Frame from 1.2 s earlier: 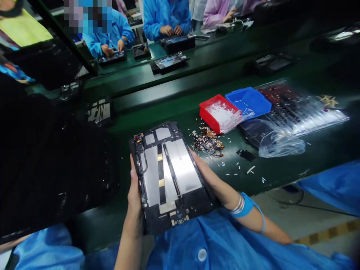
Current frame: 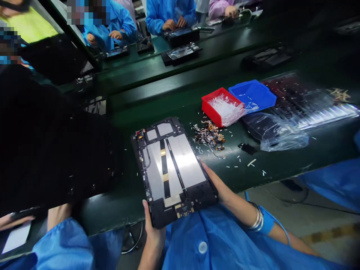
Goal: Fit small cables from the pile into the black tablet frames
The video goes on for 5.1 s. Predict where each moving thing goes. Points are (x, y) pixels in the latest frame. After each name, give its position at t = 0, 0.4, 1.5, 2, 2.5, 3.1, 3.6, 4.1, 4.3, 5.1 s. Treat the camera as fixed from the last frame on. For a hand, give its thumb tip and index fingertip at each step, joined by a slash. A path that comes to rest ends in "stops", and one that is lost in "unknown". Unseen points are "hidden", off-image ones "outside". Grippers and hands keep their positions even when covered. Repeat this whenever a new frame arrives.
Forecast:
left hand: (142, 201)/(160, 193) (127, 150)/(143, 141) (203, 170)/(207, 153) (201, 172)/(211, 158) (198, 169)/(212, 156) (198, 170)/(211, 156) (197, 170)/(211, 156) (197, 168)/(210, 157) stops
right hand: (205, 165)/(190, 155) (178, 130)/(172, 120) (231, 161)/(227, 164) (256, 154)/(254, 155) (256, 154)/(254, 156) (255, 157)/(253, 158) (244, 155)/(243, 157) (232, 157)/(227, 158) (233, 157)/(228, 159) (232, 157)/(231, 156)

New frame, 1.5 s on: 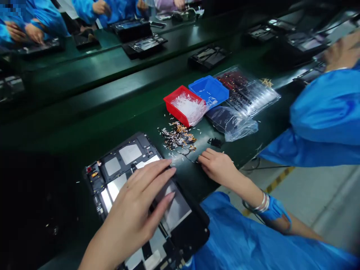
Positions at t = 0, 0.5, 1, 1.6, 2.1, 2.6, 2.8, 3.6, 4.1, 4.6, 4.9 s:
small curved black flex cable: hidden (198, 168) (198, 168) (198, 168) (198, 168) (198, 168) (198, 168) (198, 168) (194, 170) (99, 220) (94, 202)
left hand: (173, 196)/(174, 172) (172, 196)/(180, 175) (169, 193)/(181, 172) (169, 193)/(181, 172) (168, 193)/(181, 171) (168, 191)/(180, 172) (167, 191)/(180, 173) (168, 192)/(178, 174) (165, 194)/(176, 176) (141, 192)/(143, 186) (137, 181)/(147, 170)
right hand: (204, 161)/(201, 165) (223, 148)/(222, 150) (223, 148)/(222, 151) (223, 151)/(221, 152) (214, 153)/(213, 155) (203, 157)/(200, 159) (205, 157)/(200, 160) (204, 157)/(203, 156) (201, 163)/(203, 169) (145, 179)/(144, 180) (136, 173)/(130, 180)

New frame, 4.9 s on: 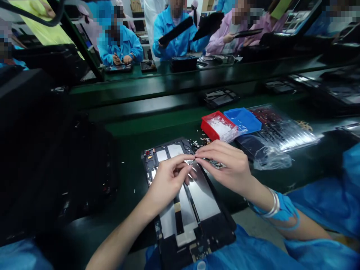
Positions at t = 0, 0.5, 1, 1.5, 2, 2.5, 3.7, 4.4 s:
small curved black flex cable: (193, 159) (186, 154) (187, 158) (187, 161) (153, 191) (152, 190) (155, 179) (153, 177)
left hand: (193, 165)/(198, 161) (188, 155)/(188, 162) (187, 159)/(192, 162) (186, 166)/(189, 171) (137, 222)/(139, 201) (150, 228)/(151, 202) (161, 226)/(161, 194) (159, 219)/(161, 191)
right hand: (197, 158)/(194, 161) (207, 138)/(202, 139) (210, 134)/(205, 136) (190, 156)/(185, 161) (152, 184)/(150, 177) (151, 176)/(155, 178) (158, 172)/(158, 173) (158, 165)/(156, 163)

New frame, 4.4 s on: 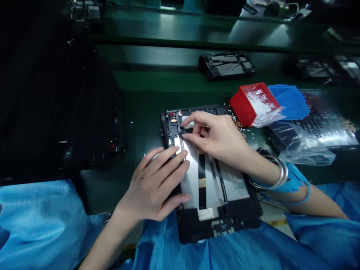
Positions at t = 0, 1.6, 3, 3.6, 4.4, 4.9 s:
small curved black flex cable: hidden hidden (303, 163) (267, 149) (248, 146) (252, 144)
right hand: (186, 132)/(183, 129) (238, 174)/(235, 178) (321, 173)/(310, 174) (271, 158)/(266, 160) (272, 157)/(267, 161) (259, 146)/(257, 148)

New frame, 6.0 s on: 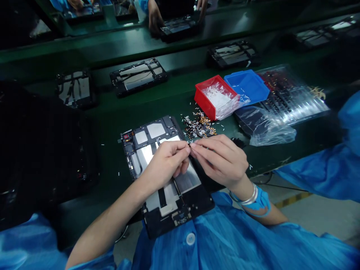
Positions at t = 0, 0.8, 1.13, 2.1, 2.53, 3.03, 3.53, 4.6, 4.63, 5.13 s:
black tablet frame with silver panels: (138, 76) (138, 76) (138, 76) (138, 76) (138, 76) (106, 75) (115, 79) (123, 104) (126, 115) (171, 176)
small curved black flex cable: (190, 146) (182, 133) (177, 137) (163, 124) (165, 124) (193, 120) (202, 114) (218, 114) (219, 115) (140, 182)
left hand: (194, 149)/(188, 165) (182, 146)/(186, 156) (180, 145)/(191, 141) (168, 136)/(170, 116) (165, 131)/(164, 110) (103, 87)/(87, 76) (89, 79)/(94, 85) (96, 133)/(93, 129) (99, 150)/(96, 145) (137, 224)/(140, 230)
right hand: (194, 151)/(188, 151) (193, 132)/(191, 132) (182, 140)/(177, 142) (163, 136)/(160, 139) (199, 106)/(192, 98) (195, 114)/(191, 116) (205, 115)/(200, 117) (217, 110)/(217, 110) (218, 110)/(220, 109) (140, 169)/(145, 167)

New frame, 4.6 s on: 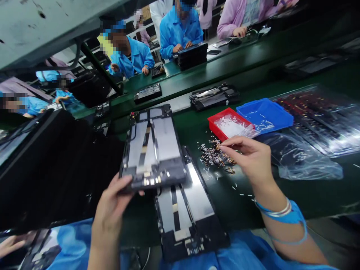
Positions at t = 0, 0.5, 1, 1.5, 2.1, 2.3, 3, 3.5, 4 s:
black tablet frame with silver panels: (153, 149) (185, 202) stops
small curved black flex cable: (219, 151) (157, 200) (144, 199) (147, 194) (147, 190) (147, 187) (146, 183) (147, 184) (148, 190)
left hand: (135, 174)/(135, 170) (154, 240)/(156, 249) (147, 227)/(146, 205) (147, 222)/(149, 205) (148, 229)/(154, 200) (150, 229)/(156, 201) (150, 227)/(156, 202) (152, 228)/(156, 203) (131, 209)/(133, 194)
right hand: (220, 146)/(221, 146) (158, 191)/(162, 189) (149, 191)/(150, 193) (149, 183)/(150, 183) (153, 179)/(153, 183) (154, 179)/(154, 182) (154, 172)/(155, 172) (152, 172)/(154, 174) (182, 170)/(184, 163)

